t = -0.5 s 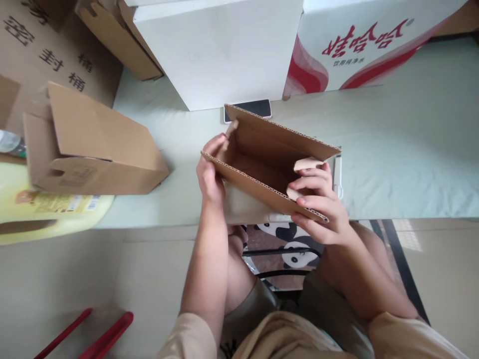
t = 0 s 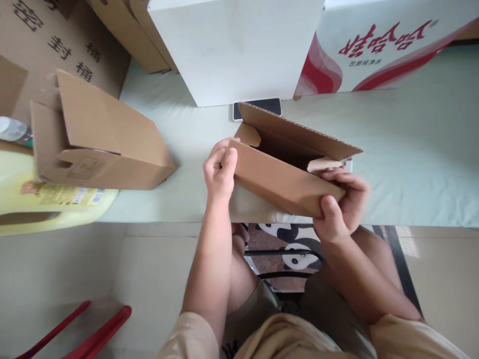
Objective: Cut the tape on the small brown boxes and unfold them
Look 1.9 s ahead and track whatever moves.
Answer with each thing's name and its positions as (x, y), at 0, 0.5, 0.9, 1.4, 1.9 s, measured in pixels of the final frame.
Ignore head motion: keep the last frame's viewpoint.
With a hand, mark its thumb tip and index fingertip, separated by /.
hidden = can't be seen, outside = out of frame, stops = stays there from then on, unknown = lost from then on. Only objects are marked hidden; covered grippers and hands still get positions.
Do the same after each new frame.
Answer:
small brown cardboard box: (284, 165) (281, 174) stops
left hand: (230, 150)/(239, 155) (234, 156)/(228, 134) (233, 152)/(238, 140) stops

